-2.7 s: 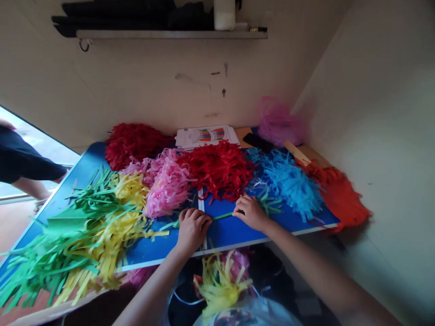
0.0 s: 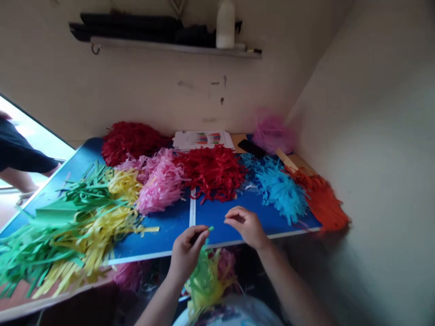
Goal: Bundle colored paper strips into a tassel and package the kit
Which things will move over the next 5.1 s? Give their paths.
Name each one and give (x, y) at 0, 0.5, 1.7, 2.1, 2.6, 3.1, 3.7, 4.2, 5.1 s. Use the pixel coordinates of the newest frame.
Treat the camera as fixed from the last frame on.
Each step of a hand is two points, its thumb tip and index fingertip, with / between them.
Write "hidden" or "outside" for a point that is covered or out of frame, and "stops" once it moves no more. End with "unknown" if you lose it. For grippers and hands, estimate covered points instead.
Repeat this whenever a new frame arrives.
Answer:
green paper tassel: (200, 264) (202, 267) (207, 273) (209, 273) (219, 261) (210, 272) (222, 273) (208, 269) (205, 276)
thin white ribbon: hidden hidden hidden hidden hidden (252, 276) (257, 234) (226, 235) (227, 235)
left hand: (208, 231)/(208, 231) (210, 237)/(211, 239) (212, 248)/(213, 248) (212, 248)/(215, 251) (225, 250)/(224, 254) (219, 248)/(211, 248) (231, 244)/(224, 250) (208, 237)/(205, 235) (208, 246)/(205, 242)
right hand: (230, 214)/(228, 214) (216, 236)/(218, 233) (220, 244)/(217, 243) (222, 244)/(220, 244) (237, 249)/(233, 250) (262, 264)/(258, 267) (302, 229)/(291, 228) (253, 229)/(246, 234) (216, 241)/(217, 257)

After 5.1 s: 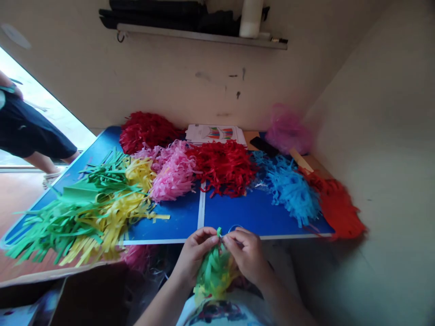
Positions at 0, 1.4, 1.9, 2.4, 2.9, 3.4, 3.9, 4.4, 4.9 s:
green paper tassel: (215, 265) hidden hidden hidden (210, 275) stops
orange fringed paper tassel: hidden (342, 206) (339, 205) (346, 177) (228, 187) (216, 217) (190, 208) (229, 214) (218, 218)
thin white ribbon: (232, 231) (251, 280) stops
right hand: (226, 234)/(226, 249) (336, 221)/(337, 222) (347, 210)/(350, 216) (352, 131)/(354, 131) (256, 213)/(238, 212) (227, 233)/(216, 228) (175, 248)/(178, 213) (251, 224)/(253, 212) (236, 223)/(227, 220)

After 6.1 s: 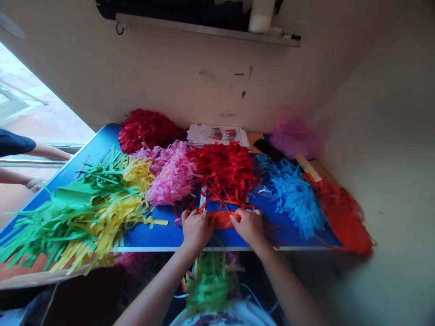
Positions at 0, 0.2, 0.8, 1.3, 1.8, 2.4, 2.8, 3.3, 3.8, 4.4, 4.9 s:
left hand: (212, 214)/(209, 219) (213, 214)/(209, 217) (219, 224)/(222, 220) (212, 215)/(209, 219) (217, 217)/(220, 218) (218, 215)/(220, 217) (214, 219)/(214, 222) (214, 216)/(212, 216) (219, 216)/(219, 218) (216, 213)/(214, 215) (224, 215)/(227, 216)

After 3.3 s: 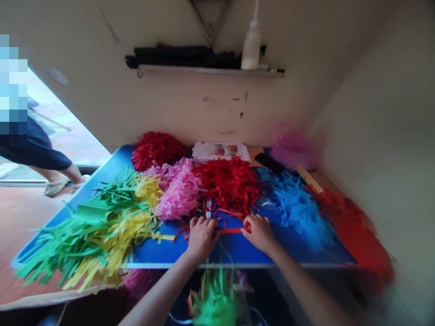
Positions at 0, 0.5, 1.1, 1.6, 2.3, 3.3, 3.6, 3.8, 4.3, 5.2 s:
orange fringed paper tassel: (230, 231) (232, 231) (229, 230) (236, 229) (250, 281) (228, 273) (229, 279) (228, 281) (230, 275) (230, 283)
left hand: (222, 231)/(220, 231) (227, 231)/(228, 233) (224, 228)/(223, 229) (232, 230)/(235, 231) (238, 262)/(244, 261) (225, 239)/(222, 243) (230, 246)/(230, 249) (231, 253)/(233, 254) (236, 264)/(233, 261) (236, 268)/(238, 270)
right hand: (246, 229)/(247, 230) (237, 228)/(237, 230) (242, 228)/(244, 230) (241, 229)/(240, 233) (247, 262)/(248, 272) (282, 213)/(277, 210) (255, 233)/(252, 233) (238, 252)/(239, 244) (238, 262)/(238, 258) (245, 264)/(244, 264)

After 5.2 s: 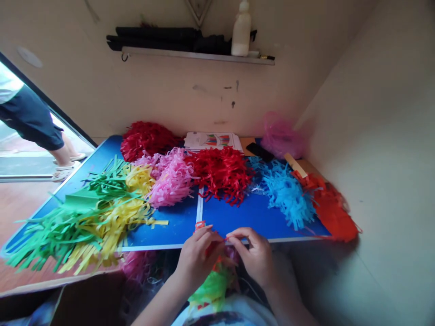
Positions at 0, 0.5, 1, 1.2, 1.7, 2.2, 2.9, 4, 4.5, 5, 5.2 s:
orange fringed paper tassel: (216, 254) (220, 251) (229, 249) (225, 246) (244, 269) (224, 263) (224, 257) (224, 264) (241, 263) (232, 258) (230, 257)
thin white ribbon: hidden hidden hidden hidden (250, 268) (277, 244) (229, 234) (225, 242) (239, 237) (256, 223) (257, 223)
left hand: (222, 242)/(223, 243) (223, 243)/(226, 243) (231, 242)/(233, 244) (226, 245)/(223, 249) (251, 257)/(249, 262) (236, 252)/(231, 260) (222, 236)/(219, 235) (228, 245)/(220, 242) (238, 247)/(238, 240) unknown
right hand: (230, 237)/(229, 237) (230, 240)/(229, 238) (239, 241)/(233, 240) (245, 252)/(242, 249) (260, 270)/(258, 274) (365, 221)/(358, 221) (234, 237)/(233, 251) (232, 239)/(230, 247) (257, 233)/(253, 240) (262, 159)/(264, 159) (263, 161)/(266, 161)

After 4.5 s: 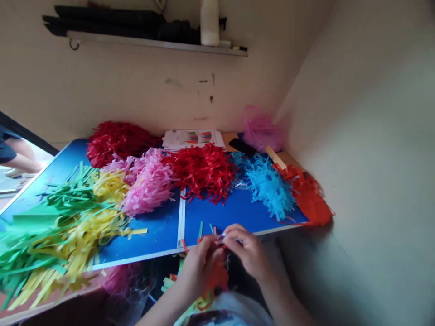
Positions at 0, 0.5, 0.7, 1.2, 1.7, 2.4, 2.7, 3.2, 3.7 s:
orange fringed paper tassel: (215, 270) (213, 262) (212, 260) (193, 289) stops
blue paper tassel: hidden (243, 165) (241, 166) (207, 206) (196, 265) (198, 267) (198, 269) (200, 275) (193, 273)
thin white ribbon: (222, 237) (241, 219) (242, 219) (231, 256) (239, 238) (239, 238) (240, 235) (230, 237) (206, 232)
right hand: (237, 232)/(234, 239) (243, 155)/(245, 154) (245, 157)/(247, 156) (216, 218)/(211, 220) (197, 239)/(198, 240) (203, 236)/(203, 242) (201, 236)/(201, 243) (205, 240)/(207, 246) (206, 237)/(207, 256)

